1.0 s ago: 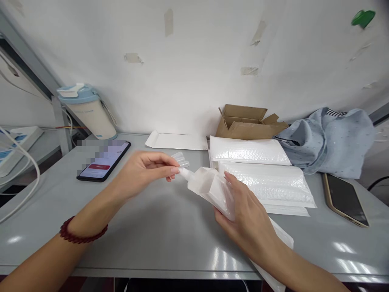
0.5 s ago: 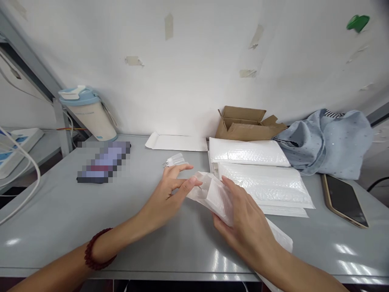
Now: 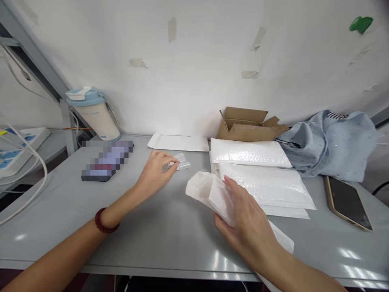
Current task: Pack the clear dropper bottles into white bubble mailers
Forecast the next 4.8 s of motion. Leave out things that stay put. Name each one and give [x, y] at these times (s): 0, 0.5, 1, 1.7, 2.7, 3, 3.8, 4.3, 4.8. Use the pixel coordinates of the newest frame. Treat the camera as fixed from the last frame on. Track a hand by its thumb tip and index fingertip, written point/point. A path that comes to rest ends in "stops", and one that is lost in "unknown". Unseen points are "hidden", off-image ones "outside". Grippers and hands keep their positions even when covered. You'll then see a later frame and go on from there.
white bubble mailer: [234, 214] [234, 215] [234, 215] [232, 217] [232, 218] [223, 219] hidden hidden [236, 238]
left hand: [178, 164]/[181, 166] [178, 168]/[179, 170] [180, 168]/[179, 171] [203, 199]/[206, 203] [196, 185]/[185, 200] [199, 192]/[182, 205] [195, 199]/[196, 218] [205, 216]/[197, 228] [187, 236]/[195, 222]
right hand: [223, 209]/[224, 178] [224, 210]/[225, 178] [223, 209]/[224, 178] [222, 215]/[217, 183] [221, 214]/[223, 181] [218, 223]/[225, 184] unknown

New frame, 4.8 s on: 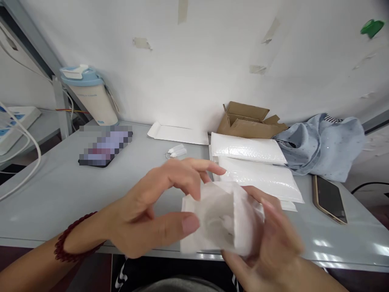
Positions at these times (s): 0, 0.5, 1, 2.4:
white bubble mailer: [234, 223] [229, 214] [227, 205] [211, 233]
clear dropper bottle: hidden hidden [174, 154] [181, 159]
left hand: [195, 217]/[204, 204] [193, 202]/[194, 209] [166, 151]/[163, 157] [199, 191]/[208, 188]
right hand: [230, 234]/[266, 201] [211, 216]/[206, 184] [219, 203]/[225, 172] [220, 187]/[216, 184]

